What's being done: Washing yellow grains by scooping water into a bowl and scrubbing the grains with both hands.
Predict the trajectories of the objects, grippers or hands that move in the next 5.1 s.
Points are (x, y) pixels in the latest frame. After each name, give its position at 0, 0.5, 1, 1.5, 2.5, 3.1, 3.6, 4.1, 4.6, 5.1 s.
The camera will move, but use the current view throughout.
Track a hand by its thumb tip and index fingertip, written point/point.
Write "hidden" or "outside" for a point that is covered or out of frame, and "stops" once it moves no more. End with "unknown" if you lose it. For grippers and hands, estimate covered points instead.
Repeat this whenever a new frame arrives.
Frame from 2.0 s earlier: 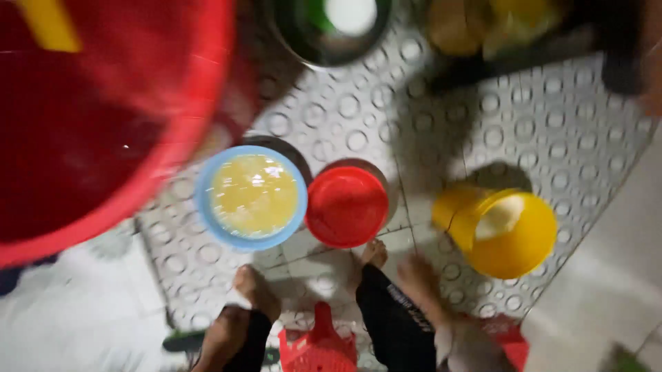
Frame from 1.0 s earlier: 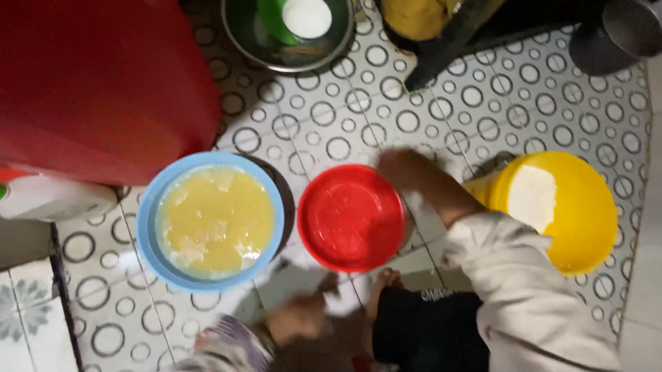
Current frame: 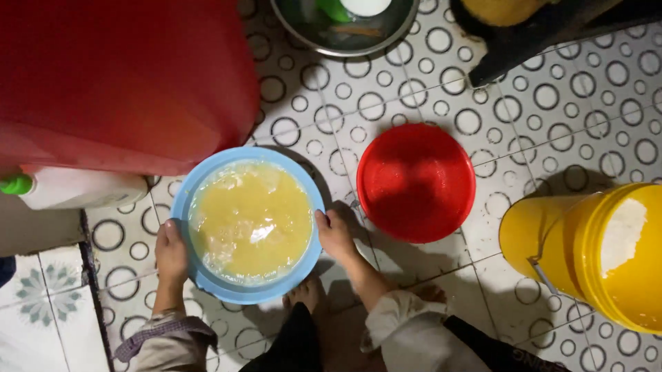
light blue plastic basin: (248, 224) (255, 214) (292, 194) stops
yellow grains: (251, 222) (239, 217) (289, 188) (288, 190) (289, 191) (291, 190) (303, 195) (305, 191) (308, 191) (311, 189)
left hand: (170, 216)/(175, 222) (178, 220)/(185, 228) (274, 209)/(263, 181) (274, 205)/(272, 185) (272, 208)/(266, 197) (286, 200)/(278, 196) (278, 218)/(270, 215) (286, 206)/(277, 186) (294, 217)/(275, 208) (290, 206)/(285, 185)
right hand: (314, 215)/(325, 213) (336, 190)/(341, 207) (303, 204)/(306, 200) (289, 201)/(295, 176) (294, 188)/(300, 182) (297, 194)/(304, 185) (304, 207)/(315, 203) (304, 196)/(307, 182) (305, 196)/(315, 201) (313, 187)/(299, 174)

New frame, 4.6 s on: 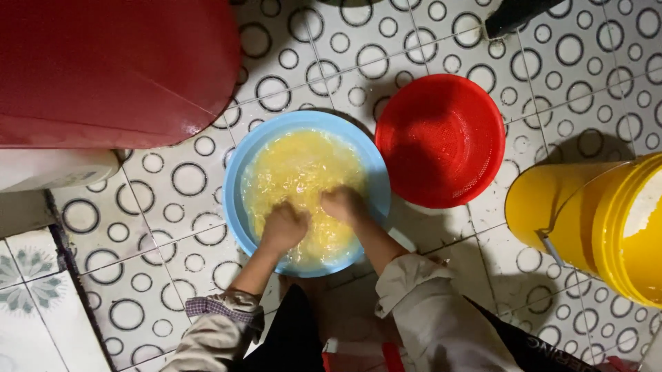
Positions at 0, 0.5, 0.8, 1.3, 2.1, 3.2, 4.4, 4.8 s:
left hand: (308, 218)/(289, 208) (303, 207)/(298, 185) (293, 219)/(284, 217) (310, 203)/(293, 205) (301, 213)/(288, 206) (305, 208)/(284, 193) (298, 212)/(290, 218) (296, 200)/(292, 193)
right hand: (320, 197)/(331, 202) (327, 186)/(313, 173) (334, 209)/(337, 195) (304, 186)/(313, 194) (320, 197)/(339, 195) (317, 192)/(331, 199) (321, 191)/(315, 191) (314, 193)/(325, 187)

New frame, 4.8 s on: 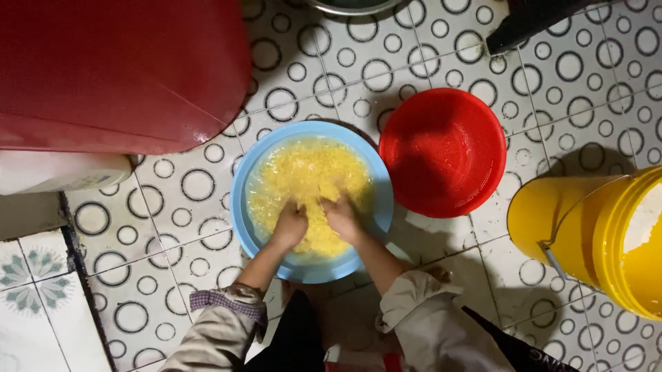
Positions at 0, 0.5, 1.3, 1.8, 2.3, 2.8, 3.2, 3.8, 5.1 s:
left hand: (303, 210)/(298, 203) (290, 222)/(287, 219) (310, 210)/(307, 200) (298, 220)/(292, 199) (317, 216)/(295, 201) (303, 210)/(305, 186) (299, 224)/(292, 222) (312, 225)/(304, 214) (313, 241)/(304, 226)
right hand: (320, 204)/(330, 198) (325, 219)/(334, 211) (327, 197)/(333, 194) (321, 223)/(323, 195) (319, 203)/(319, 211) (321, 210)/(311, 190) (334, 228)/(333, 210) (311, 209)/(337, 208) (311, 221)/(323, 225)

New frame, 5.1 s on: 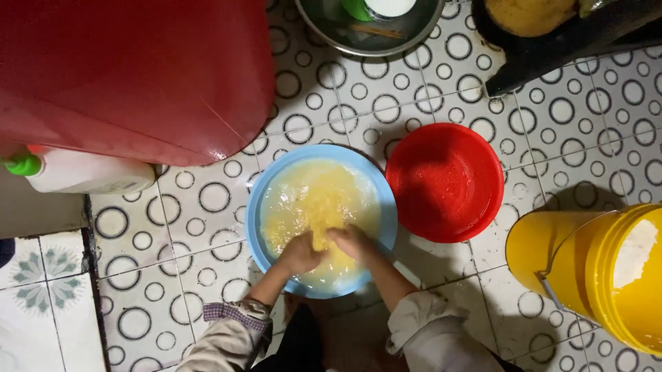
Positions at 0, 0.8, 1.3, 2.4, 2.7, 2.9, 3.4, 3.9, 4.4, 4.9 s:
left hand: (322, 255)/(313, 240) (312, 245)/(307, 215) (323, 249)/(305, 224) (314, 243)/(302, 227) (331, 237)/(306, 231) (322, 230)/(310, 222) (307, 248)/(304, 229) (316, 255)/(306, 232) (321, 248)/(317, 219) (313, 241)/(311, 236)
right hand: (322, 235)/(332, 241) (326, 230)/(325, 210) (326, 232)/(341, 225) (334, 239)/(344, 230) (325, 222)/(329, 236) (329, 217)/(333, 222) (329, 247)/(333, 227) (320, 239)/(337, 228) (325, 242)/(324, 218) (323, 242)/(334, 222)

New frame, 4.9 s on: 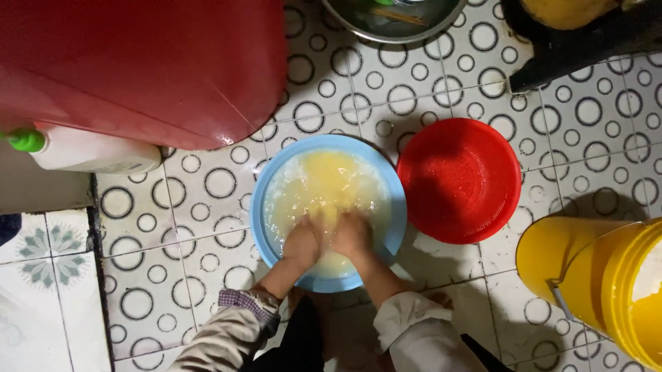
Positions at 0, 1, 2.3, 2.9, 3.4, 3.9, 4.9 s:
left hand: (319, 232)/(316, 227) (319, 213)/(316, 204) (311, 211)/(304, 204) (331, 224)/(317, 213) (315, 228)/(310, 214) (307, 229)/(306, 229) (309, 231)/(306, 223)
right hand: (328, 234)/(340, 214) (338, 224)/(334, 210) (345, 214)/(345, 205) (329, 220)/(347, 210) (322, 229)/(326, 209) (335, 231)/(342, 214) (338, 234)/(343, 209)

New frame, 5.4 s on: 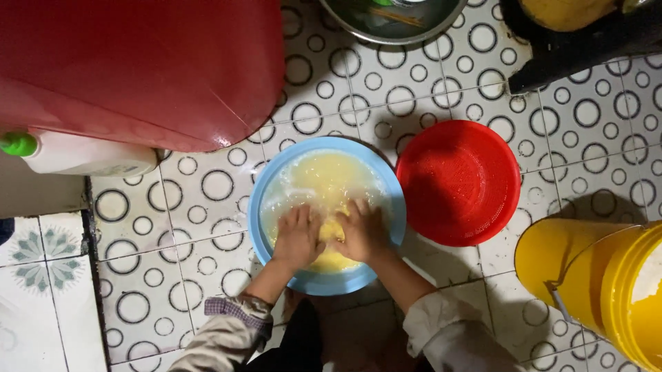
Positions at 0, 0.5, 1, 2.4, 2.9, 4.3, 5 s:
yellow grains: (328, 214) (329, 214) (325, 211) (328, 220) (326, 209) (324, 212) (324, 227)
left hand: (323, 242)/(316, 216) (314, 234)/(314, 235) (322, 237)/(312, 218) (316, 246)/(311, 226) (314, 239)/(311, 242) (316, 263)/(313, 227) (311, 217)/(306, 205)
right hand: (333, 236)/(338, 216) (342, 232)/(345, 232) (336, 251)/(342, 235) (331, 235)/(341, 219) (341, 244)/(340, 230) (334, 257)/(332, 229) (335, 226)/(330, 202)

